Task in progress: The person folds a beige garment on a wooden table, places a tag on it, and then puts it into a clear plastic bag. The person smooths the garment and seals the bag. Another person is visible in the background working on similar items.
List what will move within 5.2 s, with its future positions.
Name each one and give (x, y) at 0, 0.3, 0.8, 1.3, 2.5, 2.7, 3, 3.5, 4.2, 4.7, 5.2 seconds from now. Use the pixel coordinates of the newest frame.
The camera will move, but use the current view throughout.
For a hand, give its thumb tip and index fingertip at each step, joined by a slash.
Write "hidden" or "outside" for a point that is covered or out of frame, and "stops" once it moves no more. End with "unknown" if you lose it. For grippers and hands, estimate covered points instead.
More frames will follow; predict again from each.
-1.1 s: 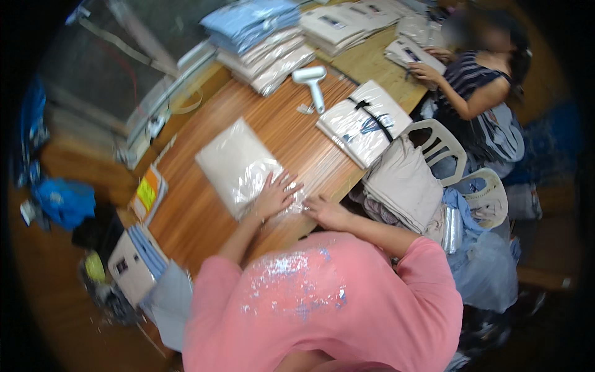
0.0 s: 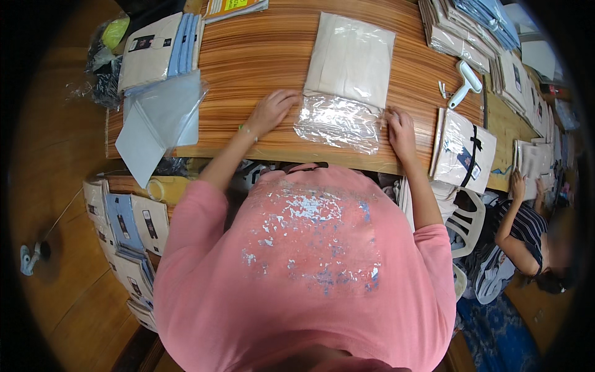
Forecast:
left hand: (290, 108)/(297, 101) (298, 98)/(305, 95) (305, 104)/(307, 98) (305, 71)/(306, 76) (310, 62)/(305, 64) (310, 62)/(305, 64) (309, 64)/(304, 64) (303, 54)/(302, 65) (321, 46)/(320, 50) (334, 70)/(335, 58) (344, 89)/(321, 55)
right hand: (391, 124)/(388, 115) (383, 123)/(380, 116) (376, 122)/(379, 118) (386, 88)/(385, 94) (381, 83)/(382, 88) (382, 82)/(387, 81) (381, 82)/(383, 73) (381, 83)/(388, 73) stops

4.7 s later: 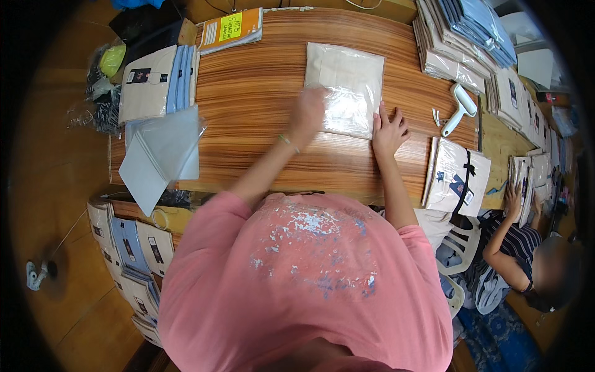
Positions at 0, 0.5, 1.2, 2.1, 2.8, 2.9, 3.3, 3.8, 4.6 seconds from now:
beige garment in clear plastic bag: (344, 89) (345, 88) (342, 90) (353, 101) (343, 104) (344, 103) (344, 107) (342, 107) (341, 123)
left hand: (328, 106)/(328, 93) (338, 123)/(315, 88) (327, 115)/(304, 90) (314, 38)/(308, 42) (341, 83)/(336, 65) (342, 84)/(337, 66) (341, 82)/(337, 66) (340, 85)/(328, 63) (321, 124)/(297, 104)
right hand: (375, 115)/(382, 104) (376, 115)/(382, 103) (382, 119)/(393, 106) (398, 55)/(397, 50) (347, 84)/(351, 69) (348, 84)/(351, 70) (347, 85)/(350, 71) (349, 83)/(356, 66) (358, 93)/(362, 76)

